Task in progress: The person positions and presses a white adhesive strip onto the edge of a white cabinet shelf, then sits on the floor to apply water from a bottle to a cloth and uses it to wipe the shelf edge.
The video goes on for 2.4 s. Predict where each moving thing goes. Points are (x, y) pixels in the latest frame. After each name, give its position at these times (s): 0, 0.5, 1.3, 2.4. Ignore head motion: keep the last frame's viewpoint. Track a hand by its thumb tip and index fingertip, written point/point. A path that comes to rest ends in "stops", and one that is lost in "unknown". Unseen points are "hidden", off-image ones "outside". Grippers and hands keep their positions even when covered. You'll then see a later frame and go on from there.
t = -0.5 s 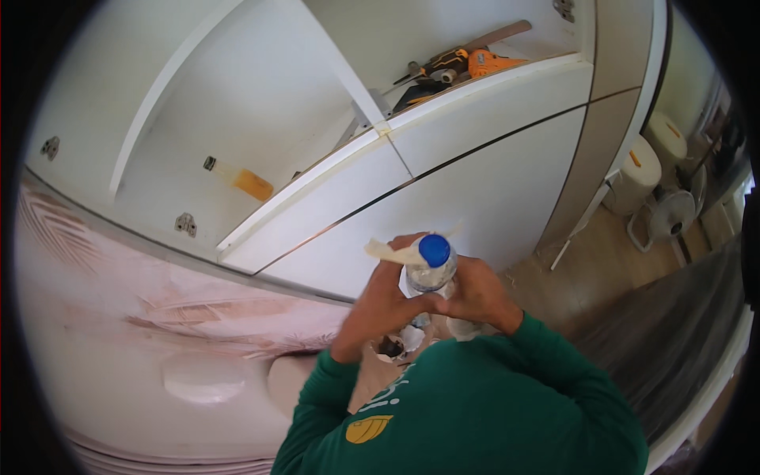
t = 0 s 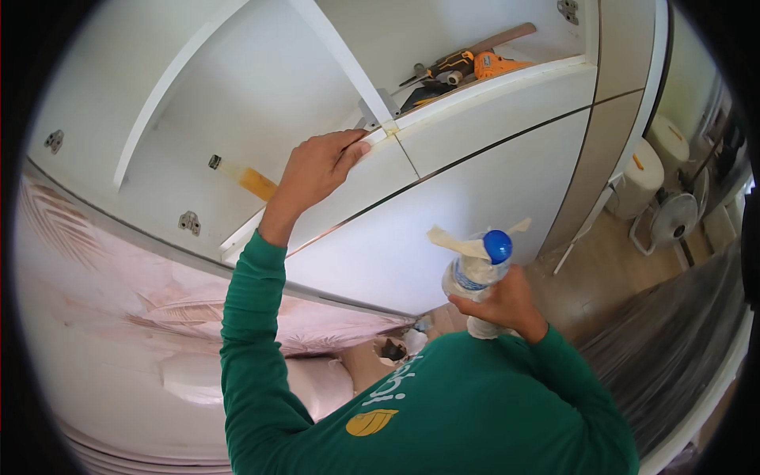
clear plastic water bottle with blue cap: (477, 270) (488, 264) (495, 247) (506, 255)
white cloth: (486, 328) (493, 324) (462, 314) (464, 317)
left hand: (366, 148)/(362, 135) (381, 136)/(361, 142) (392, 134)/(364, 143) (234, 227)/(233, 228)
right hand: (454, 299)/(464, 263) (462, 294)/(475, 254) (454, 284)/(464, 251) (459, 292)/(474, 249)

